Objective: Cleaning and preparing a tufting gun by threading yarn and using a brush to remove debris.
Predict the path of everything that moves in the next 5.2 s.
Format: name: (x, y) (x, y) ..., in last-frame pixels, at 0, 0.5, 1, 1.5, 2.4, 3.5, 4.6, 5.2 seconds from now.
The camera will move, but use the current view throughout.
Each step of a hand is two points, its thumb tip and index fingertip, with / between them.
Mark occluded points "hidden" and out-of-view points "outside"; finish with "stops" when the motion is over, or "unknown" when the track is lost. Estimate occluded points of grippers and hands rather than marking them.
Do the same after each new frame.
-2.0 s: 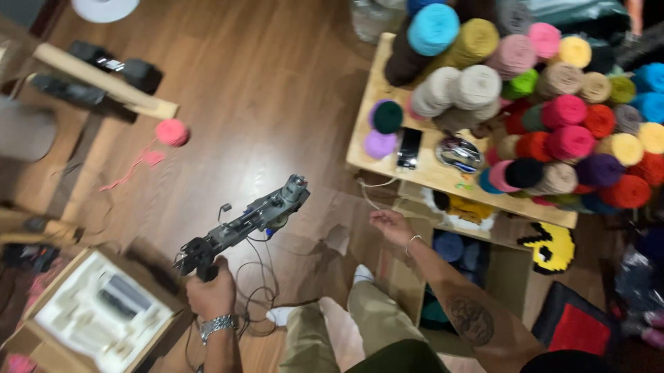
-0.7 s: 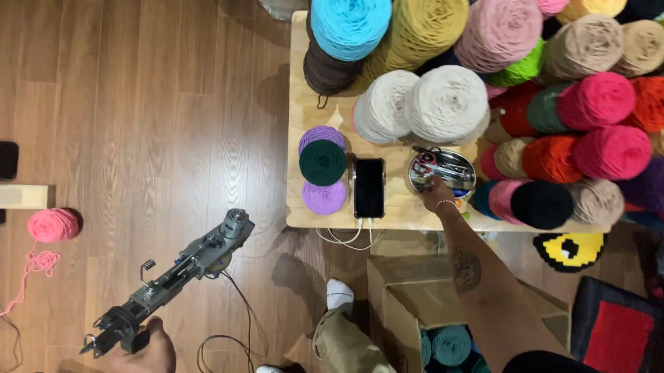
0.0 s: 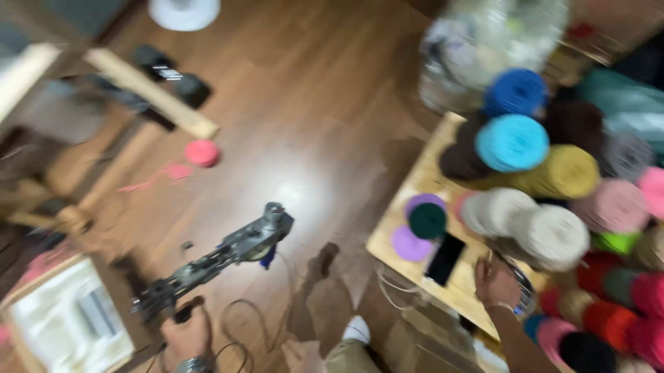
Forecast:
tufting gun with blue handle: (218, 259) (105, 363) outside (55, 263) outside outside outside outside
wooden-handled brush: (490, 261) (236, 291) (115, 370) (170, 275) (401, 52) (409, 31) outside outside
left hand: (196, 301)/(186, 310) outside outside (4, 305)/(4, 296) outside/(113, 12) outside outside outside
right hand: (478, 259)/(487, 264) (206, 308)/(204, 281) outside/(67, 364) (140, 261)/(130, 240) (400, 38)/(387, 27) outside/(410, 9) outside outside

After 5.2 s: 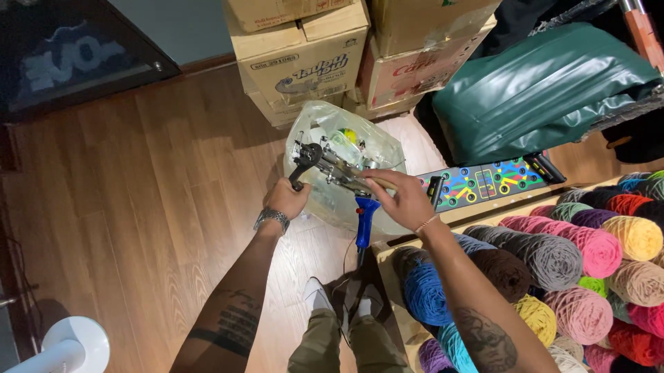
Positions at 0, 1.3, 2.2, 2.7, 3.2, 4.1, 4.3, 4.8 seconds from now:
tufting gun with blue handle: (337, 172) (343, 183) (346, 172) (347, 170) (349, 170) (338, 165) (340, 166) (357, 177)
wooden-handled brush: (371, 179) (398, 165) (383, 180) (377, 178) (394, 184) (362, 184) (374, 183) (395, 142)
left hand: (309, 185)/(301, 196) (307, 188)/(295, 193) (319, 184)/(310, 186) (328, 189)/(321, 201) (331, 189)/(321, 200) (344, 193)/(334, 201) (342, 194)/(335, 202) (339, 198)/(326, 201)
right hand: (369, 185)/(362, 174) (400, 173)/(393, 168) (376, 184)/(369, 173) (372, 179)/(369, 171) (387, 187)/(385, 178) (360, 187)/(359, 177) (370, 185)/(370, 177) (405, 126)/(402, 137)

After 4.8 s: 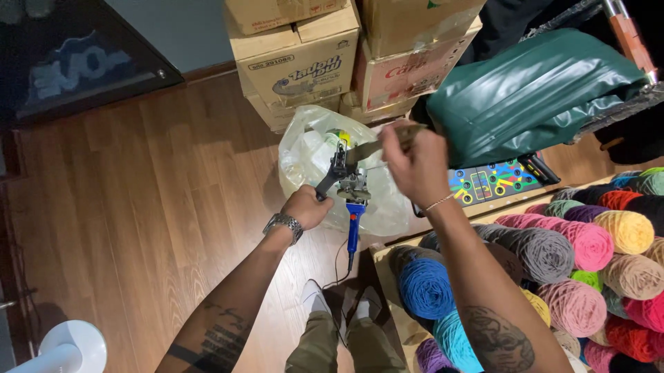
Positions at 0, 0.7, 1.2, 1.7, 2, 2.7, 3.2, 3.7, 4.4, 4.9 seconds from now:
tufting gun with blue handle: (348, 180) (346, 176) (343, 177) (342, 175) (344, 178) (345, 177) (344, 183) (338, 194) (334, 208) (335, 205)
wooden-handled brush: (382, 144) (378, 148) (378, 152) (380, 158) (377, 154) (404, 146) (401, 154) (397, 151) (379, 163) (377, 162)
left hand: (330, 202)/(318, 206) (330, 201)/(322, 209) (325, 199)/(318, 207) (327, 197)/(321, 206) (338, 196)/(331, 206) (335, 198)/(323, 207) (323, 206)/(311, 209) (309, 208)/(301, 202) (307, 215)/(302, 201) (309, 211)/(305, 199)
right hand: (390, 128)/(389, 139) (381, 134)/(385, 143) (379, 157)/(375, 152) (380, 160)/(373, 156) (372, 154)/(373, 147) (407, 142)/(404, 141) (408, 145)/(403, 153) (404, 139)/(402, 148) (380, 183)/(379, 182) (372, 179)/(372, 173)

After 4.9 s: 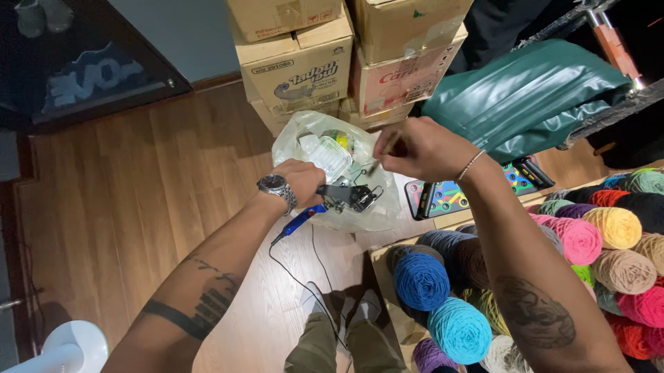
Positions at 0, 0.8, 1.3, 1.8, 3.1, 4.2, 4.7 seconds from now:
tufting gun with blue handle: (342, 197) (340, 189) (337, 188) (337, 186) (335, 173) (332, 170) (327, 168)
wooden-handled brush: (385, 149) (388, 145) (395, 148) (387, 153) (389, 170) (366, 162) (350, 171)
left hand: (318, 202)/(314, 190) (316, 197)/(307, 190) (310, 194)/(305, 186) (310, 194)/(302, 188) (310, 187)/(303, 185) (321, 187)/(310, 183) (318, 173)/(311, 186)
right hand: (380, 166)/(380, 160) (383, 152)/(383, 152) (396, 147)/(391, 152) (384, 153)/(382, 157) (394, 163)/(388, 160) (363, 159)/(364, 156) (357, 173)/(353, 165)

